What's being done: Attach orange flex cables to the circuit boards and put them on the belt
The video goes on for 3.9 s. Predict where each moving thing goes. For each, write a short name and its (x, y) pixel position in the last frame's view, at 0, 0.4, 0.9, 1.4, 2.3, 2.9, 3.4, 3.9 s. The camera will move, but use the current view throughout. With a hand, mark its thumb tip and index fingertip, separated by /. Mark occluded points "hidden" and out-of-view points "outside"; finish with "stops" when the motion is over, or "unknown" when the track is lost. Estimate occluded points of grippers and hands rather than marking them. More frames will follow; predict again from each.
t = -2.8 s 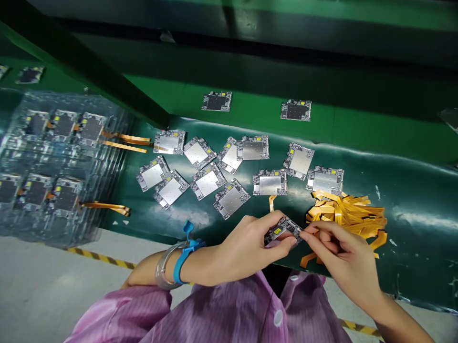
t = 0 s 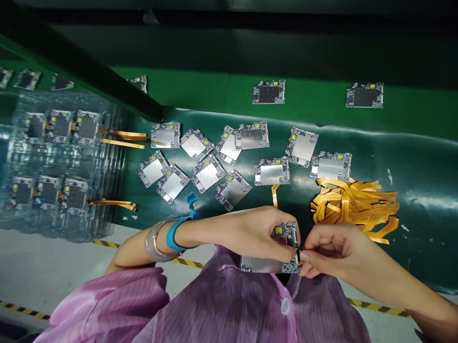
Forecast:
circuit board with silver shield: (276, 250) (277, 254) (280, 252) (280, 249) (283, 252) (281, 251) (310, 229) (280, 54)
orange flex cable: (301, 257) (303, 260) (311, 253) (310, 257) (308, 257) (330, 276) (351, 236) (374, 110)
left hand: (292, 261)/(289, 256) (296, 265)/(291, 258) (308, 263)/(286, 244) (304, 258)/(293, 247) (300, 263)/(302, 257) (304, 263)/(294, 253) (306, 213)/(300, 210) (229, 76)/(221, 57)
right hand: (297, 270)/(306, 267) (297, 267)/(307, 267) (306, 264)/(315, 269) (305, 258)/(316, 263) (302, 270)/(314, 266) (298, 261)/(307, 262) (315, 216)/(311, 196) (306, 66)/(303, 82)

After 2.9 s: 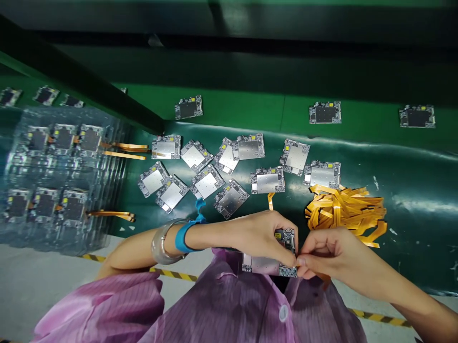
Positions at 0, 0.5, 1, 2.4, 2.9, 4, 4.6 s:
circuit board with silver shield: (276, 254) (294, 224) (271, 87) outside stops
circuit board with silver shield: (189, 108) (189, 108) hidden (286, 225) (284, 224) (278, 241) (279, 242)
orange flex cable: (322, 276) (347, 250) (332, 135) outside stops
orange flex cable: hidden hidden hidden (327, 226) (327, 231) (306, 244) (302, 247)
left hand: (299, 265)/(289, 257) (298, 218)/(293, 215) (228, 95)/(221, 79) (298, 222)/(286, 228) (302, 220)/(291, 213) (293, 244)/(288, 243) (298, 243)/(290, 245)
right hand: (292, 263)/(302, 265) (307, 221)/(302, 203) (295, 90)/(293, 102) (308, 220)/(308, 224) (316, 226)/(316, 221) (303, 242)/(311, 250) (300, 243)/(301, 255)

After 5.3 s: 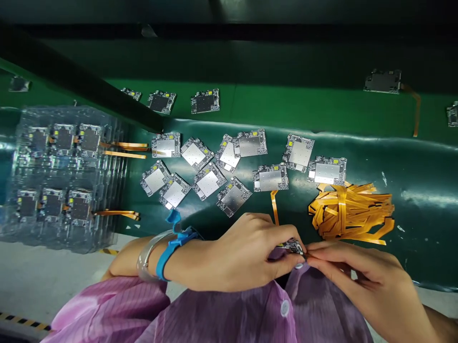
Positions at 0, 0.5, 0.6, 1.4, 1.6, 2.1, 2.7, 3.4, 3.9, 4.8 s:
circuit board with silver shield: (290, 250) (282, 233) (284, 233) hidden hidden hidden hidden hidden hidden hidden
circuit board with silver shield: (205, 101) (205, 101) (205, 101) (233, 88) (253, 122) (291, 227) (290, 235) (285, 241) (284, 245) (281, 174)
orange flex cable: (308, 254) (306, 235) (314, 266) outside stops
orange flex cable: hidden hidden hidden hidden (328, 212) (331, 225) (326, 225) (314, 246) (308, 249) (347, 187)
left hand: (299, 258)/(297, 256) (299, 238)/(292, 239) (300, 228)/(294, 230) (240, 99)/(234, 91) (264, 120)/(258, 115) (302, 223)/(290, 222) (307, 231)/(300, 225) (298, 242)/(294, 237) (300, 247)/(301, 243) (261, 152)/(260, 145)
right hand: (311, 261)/(310, 264) (308, 241)/(307, 223) (301, 236)/(302, 237) (323, 204)/(318, 203) (320, 203)/(320, 209) (311, 221)/(311, 219) (316, 230)/(316, 210) (311, 239)/(319, 257) (306, 246)/(311, 262) (305, 165)/(311, 178)

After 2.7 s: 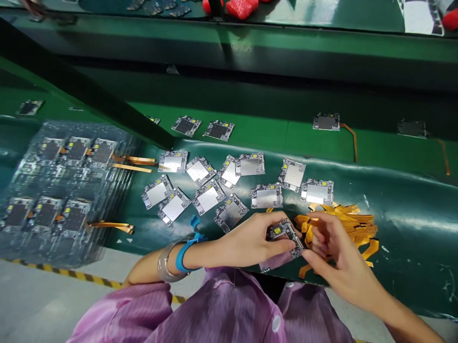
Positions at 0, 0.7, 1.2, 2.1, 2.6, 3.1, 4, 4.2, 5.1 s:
circuit board with silver shield: (282, 243) (278, 249) (277, 253) (278, 192) (411, 136) stops
circuit board with silver shield: (186, 125) (186, 125) (186, 125) (186, 125) (231, 132) (264, 185) (279, 239) (276, 240) (272, 244)
orange flex cable: (309, 234) (302, 253) (297, 258) (324, 205) (443, 154) stops
orange flex cable: hidden hidden hidden hidden hidden (304, 229) (309, 245) (311, 241) (295, 245)
left hand: (297, 245)/(291, 240) (289, 256)/(286, 252) (292, 261)/(292, 258) (259, 173)/(258, 167) (237, 139)/(239, 122) (275, 180)/(263, 179) (289, 239)/(278, 240) (292, 238)/(280, 236) (291, 247)/(275, 246)
right hand: (306, 245)/(306, 226) (301, 253)/(308, 272) (296, 260)/(302, 277) (296, 186)/(301, 198) (339, 151)/(339, 151) (301, 220)/(301, 225) (297, 242)/(293, 241) (303, 240)/(303, 234) (296, 246)/(297, 255)

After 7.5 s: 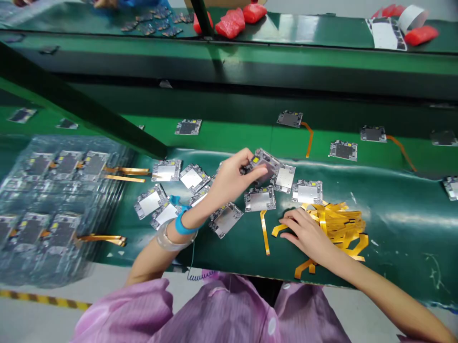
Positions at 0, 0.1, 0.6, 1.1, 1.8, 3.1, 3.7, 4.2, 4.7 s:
circuit board with silver shield: (262, 167) (264, 184) (265, 238) (269, 234) (261, 240) (261, 241) (263, 242) (264, 243) (265, 238)
orange flex cable: (279, 229) (279, 232) (291, 228) (293, 228) (280, 239) (281, 244) (281, 245) (282, 247) (287, 232)
left hand: (264, 167)/(247, 170) (266, 185)/(250, 186) (277, 240)/(267, 229) (280, 241)/(273, 236) (283, 242)/(271, 242) (281, 247)/(275, 247) (280, 250)/(271, 248) (284, 258)/(275, 253) (286, 238)/(279, 241)
right hand: (283, 233)/(281, 230) (281, 231)/(282, 233) (287, 230)/(291, 231) (289, 230)/(290, 234) (288, 237)/(297, 247) (282, 244)/(286, 251) (282, 252)/(288, 259) (283, 254)/(288, 261) (295, 231)/(286, 231)

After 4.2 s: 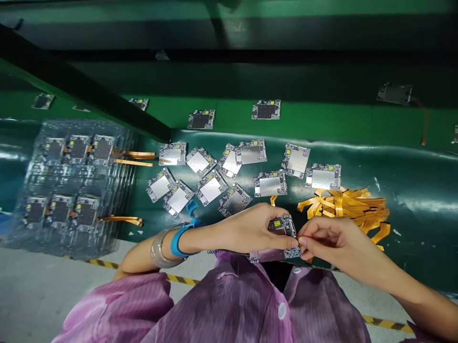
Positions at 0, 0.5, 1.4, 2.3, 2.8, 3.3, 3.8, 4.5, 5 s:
circuit board with silver shield: (279, 238) (280, 231) (391, 93) stops
circuit board with silver shield: (201, 119) (201, 119) (234, 119) (287, 241) (281, 232) (277, 231) (277, 234) stops
orange flex cable: (302, 244) (309, 228) (438, 114) stops
orange flex cable: hidden hidden hidden (319, 215) (317, 229) (322, 237) (306, 230) stops
left hand: (299, 249)/(288, 242) (301, 227)/(293, 230) (244, 130)/(241, 113) (296, 235)/(296, 220) (295, 235)/(298, 226) (297, 230)/(293, 223) (295, 239)/(294, 231) stops
right hand: (297, 243)/(302, 251) (312, 221)/(300, 219) (405, 109)/(401, 114) (314, 216)/(314, 211) (305, 228)/(303, 229) (314, 227)/(313, 227) (306, 227)/(311, 239) (306, 228)/(308, 238) (303, 234)/(304, 243)

